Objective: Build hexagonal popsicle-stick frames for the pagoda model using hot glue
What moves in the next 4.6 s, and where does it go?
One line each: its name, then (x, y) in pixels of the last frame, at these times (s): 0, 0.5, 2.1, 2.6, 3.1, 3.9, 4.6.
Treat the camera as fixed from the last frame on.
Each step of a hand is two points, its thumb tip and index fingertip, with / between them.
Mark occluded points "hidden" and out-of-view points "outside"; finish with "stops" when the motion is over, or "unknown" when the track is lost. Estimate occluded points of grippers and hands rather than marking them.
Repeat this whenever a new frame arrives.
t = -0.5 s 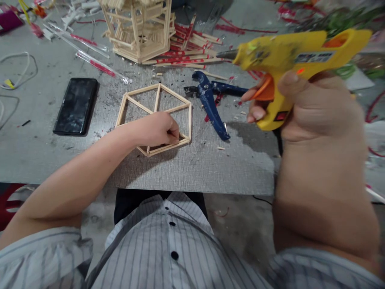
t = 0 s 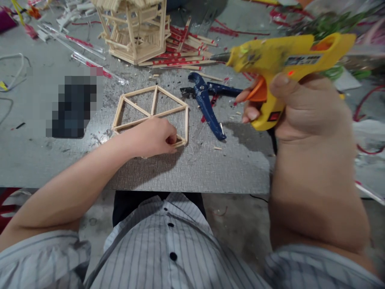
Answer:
yellow hot glue gun: (279, 67) (277, 68) (276, 69) (217, 131) (208, 138) (193, 150) (192, 150)
left hand: (172, 148)/(168, 150) (169, 147)/(168, 150) (170, 148)/(165, 151) (146, 113)/(146, 116) (158, 145)/(154, 153) (161, 147)/(154, 154) (163, 146)/(156, 154)
right hand: (275, 79)/(254, 78) (276, 79)/(256, 76) (272, 80)/(253, 77) (214, 150)/(209, 146) unknown

